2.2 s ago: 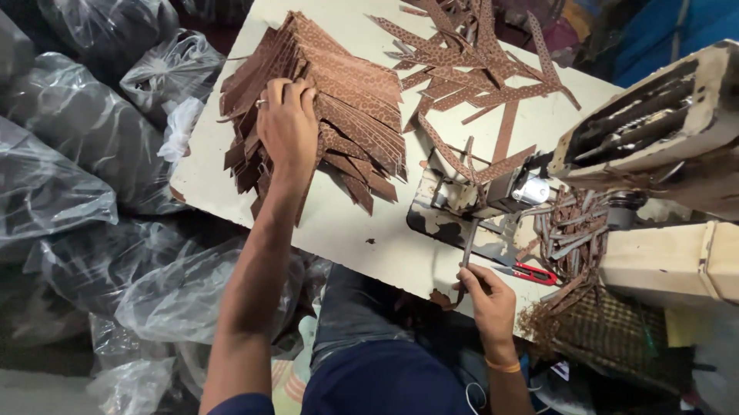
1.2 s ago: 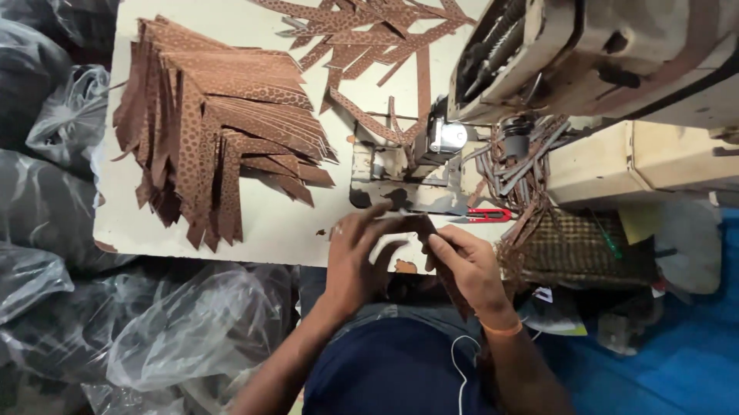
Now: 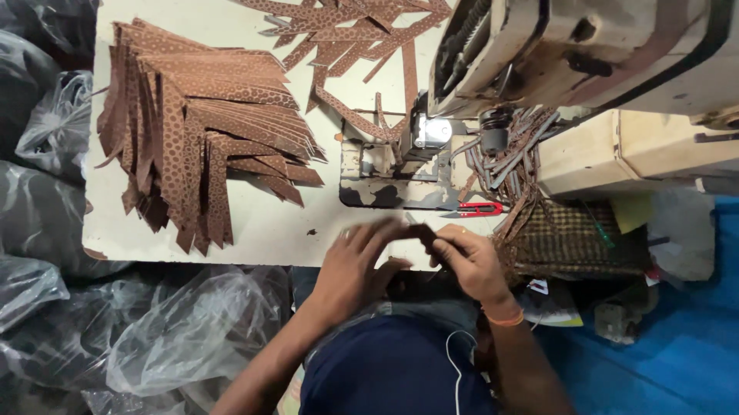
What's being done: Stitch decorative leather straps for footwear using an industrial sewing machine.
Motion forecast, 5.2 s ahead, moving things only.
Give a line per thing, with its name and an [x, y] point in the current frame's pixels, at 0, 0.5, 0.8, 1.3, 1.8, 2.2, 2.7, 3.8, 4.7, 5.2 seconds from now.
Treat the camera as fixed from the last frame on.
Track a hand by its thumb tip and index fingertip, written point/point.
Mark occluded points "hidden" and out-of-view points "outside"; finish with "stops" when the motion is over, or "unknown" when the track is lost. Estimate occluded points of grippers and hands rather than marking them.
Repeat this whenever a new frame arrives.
brown patterned V-shaped strap: [425, 234] [410, 238] [406, 236] [391, 219] [397, 230] [418, 247] [415, 259] [419, 261] [420, 173] [412, 139]
thin brown-grey strip: [420, 231] [421, 225] [408, 223] [391, 228] [394, 222] [416, 233] [418, 243] [418, 240] [432, 162] [401, 174]
left hand: [405, 269]/[403, 247] [399, 242]/[401, 230] [400, 240]/[401, 219] [388, 220]/[391, 218] [392, 229]/[396, 223] [411, 259]/[415, 243] [411, 265]/[413, 253] [413, 265]/[404, 249] [424, 184]/[403, 158] [411, 145]/[401, 136]
right hand: [436, 244]/[429, 246] [426, 240]/[429, 217] [415, 248]/[405, 237] [405, 268]/[401, 262] [415, 268]/[409, 253] [423, 240]/[422, 236] [423, 237]/[426, 229] [425, 220]/[436, 210] [426, 203]/[438, 163] [413, 158]/[420, 126]

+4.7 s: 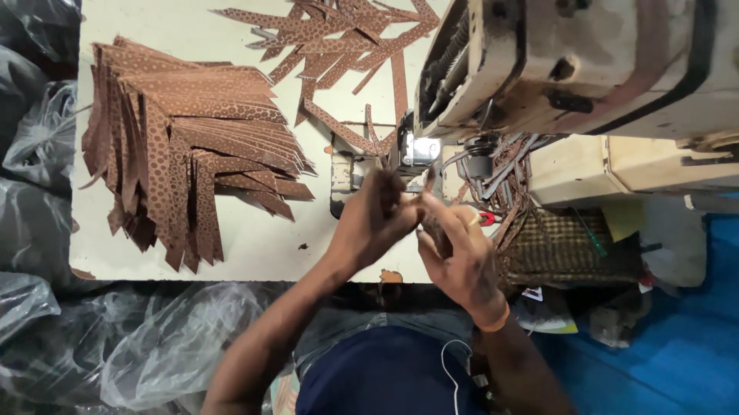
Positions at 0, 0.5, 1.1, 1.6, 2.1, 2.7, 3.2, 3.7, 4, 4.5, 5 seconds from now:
red thread snips: [485, 218] [485, 218] [485, 218] [485, 218] [443, 216] [384, 213] [403, 225] [421, 229] stops
brown patterned V-shaped strap: [413, 202] [405, 167] [405, 160] [405, 169] [409, 171] [409, 171] [409, 171] [402, 162] [396, 158] [397, 142] [406, 132]
brown patterned V-shaped strap with stem: [374, 149] [374, 149] [374, 149] [374, 149] [372, 150] [324, 199] [197, 242] hidden hidden hidden hidden
thin brown-grey strip: [425, 190] [395, 202] [405, 199] [443, 160] [443, 160] [443, 160] [443, 160] [410, 186] [403, 183] [400, 147] [410, 126]
left hand: [418, 212]/[396, 185] [404, 171]/[395, 161] [399, 172]/[392, 143] [408, 186]/[407, 157] [378, 165]/[360, 143] [341, 212]/[338, 206] [240, 231]/[237, 227] [399, 195]/[408, 174] [400, 197]/[400, 162] [400, 177]/[403, 145] [400, 134]/[405, 146]
right hand: [420, 232]/[430, 195] [406, 188]/[412, 157] [416, 177]/[418, 158] [483, 195]/[485, 183] [469, 240]/[469, 223] [387, 213]/[381, 227] [405, 231]/[405, 239] [429, 210]/[425, 170] [429, 202]/[418, 160] [555, 201]/[574, 175] outside

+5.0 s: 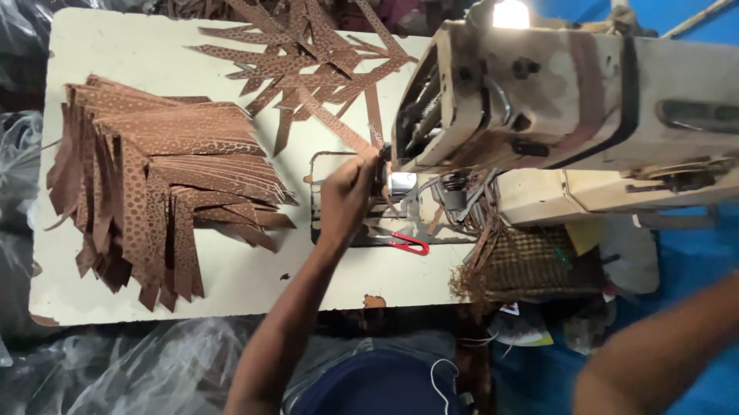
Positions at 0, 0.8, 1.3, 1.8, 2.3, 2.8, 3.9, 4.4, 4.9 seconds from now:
red thread snips: [404, 242] [404, 242] [404, 242] [382, 242] [370, 278] [369, 286] [426, 261] stops
brown patterned V-shaped strap: [374, 156] [342, 188] stops
thin brown-grey strip: [378, 150] [338, 168] stops
thin brown-grey strip: hidden [433, 223] [371, 289] [355, 257] [362, 266] [360, 264] [361, 261] [350, 284] [356, 251]
left hand: [369, 158]/[374, 169] [371, 249]/[379, 253] [367, 274]/[373, 273] [343, 278]/[342, 274] [346, 278]/[337, 279] [346, 278]/[339, 278] [346, 277]/[339, 278] [333, 276]/[329, 271] [123, 163]/[105, 163]
right hand: [690, 263]/[706, 248] [448, 215]/[448, 212] [378, 276]/[384, 253] [382, 251]/[389, 232] [370, 283]/[376, 283] [373, 281]/[379, 282] [384, 246]/[383, 237] [355, 295]/[346, 282] [365, 277]/[362, 267]

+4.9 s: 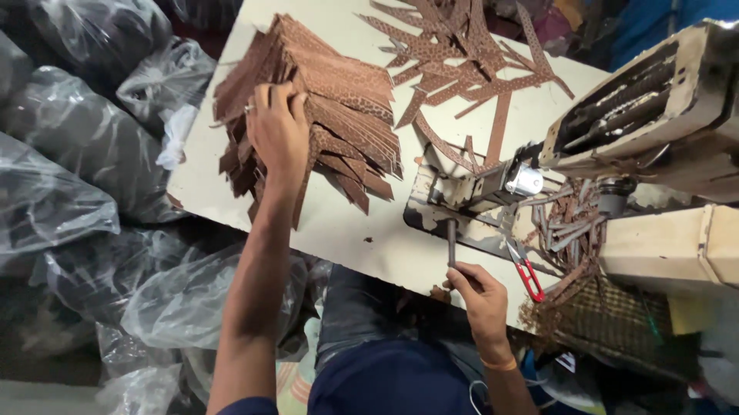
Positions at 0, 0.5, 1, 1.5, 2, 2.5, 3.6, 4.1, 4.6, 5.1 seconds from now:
brown patterned V-shaped strap: [298, 92] [370, 179] [473, 277] [461, 256] [477, 297] [469, 307] [468, 269] [478, 264] [497, 197] [498, 193]
thin brown-grey strip: [451, 248] [475, 264] [474, 258] [465, 268] [488, 284] [481, 288] [483, 249] [486, 255] [483, 226] [490, 223]
left hand: [300, 93]/[287, 88] [377, 198]/[390, 180] [467, 283]/[471, 274] [457, 261]/[458, 257] [467, 309]/[474, 303] [462, 314]/[464, 305] [462, 277]/[454, 262] [471, 265]/[459, 252] [494, 201]/[482, 188] [491, 199]/[485, 185]
right hand: [453, 275]/[451, 265] [477, 281]/[481, 266] [473, 291]/[462, 281] [464, 303]/[463, 292] [483, 294]/[483, 288] [477, 293]/[474, 288] [469, 292]/[481, 272] [473, 285]/[493, 260] [498, 222]/[513, 192] [502, 213]/[520, 191]

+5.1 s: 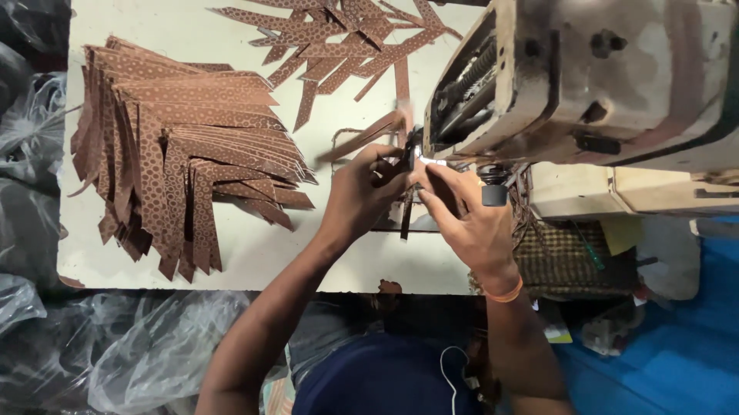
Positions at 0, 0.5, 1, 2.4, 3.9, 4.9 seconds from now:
red thread snips: hidden hidden hidden [399, 222] [432, 240] [432, 240]
brown patterned V-shaped strap: [390, 121] [390, 121] [390, 121] [257, 227] hidden hidden
brown patterned V-shaped strap: [413, 168] [417, 166] [416, 169] [425, 164] [421, 136] [396, 162]
thin brown-grey strip: [406, 212] [412, 213] [458, 163] [458, 163] [425, 178] [390, 135]
left hand: [410, 176]/[402, 160] [411, 178]/[408, 146] [412, 197]/[400, 163] [276, 221]/[277, 199] [411, 164]/[415, 148] [402, 214]/[407, 208]
right hand: [421, 193]/[431, 165] [429, 186]/[433, 164] [464, 248]/[476, 226] [412, 225]/[399, 243] [681, 220]/[706, 191] [502, 170]/[513, 172]

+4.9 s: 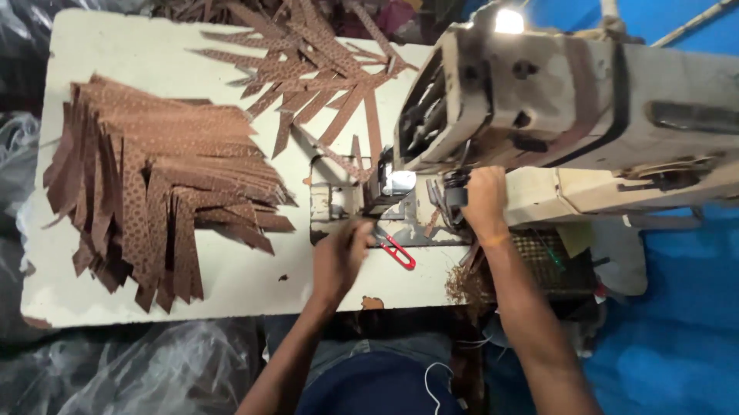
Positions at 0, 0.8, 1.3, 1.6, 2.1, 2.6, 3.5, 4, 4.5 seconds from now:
red thread snips: [394, 249] [383, 250] [378, 248] [384, 268] [389, 282] [395, 276] [389, 279] [422, 258] [434, 256]
left hand: [365, 227]/[371, 222] [345, 297]/[358, 272] [344, 291]/[349, 276] [349, 296]/[353, 276] [350, 281]/[339, 278] [350, 282]/[344, 282] [350, 282]/[344, 284] [349, 284]/[344, 283] [281, 262]/[277, 251]
right hand: [456, 183]/[465, 185] [389, 265]/[387, 257] [380, 253]/[389, 243] [386, 274]/[388, 265] [383, 289]/[386, 281] [386, 287]/[389, 279] [382, 291]/[385, 283] [417, 260]/[422, 252] [382, 255]/[376, 253]

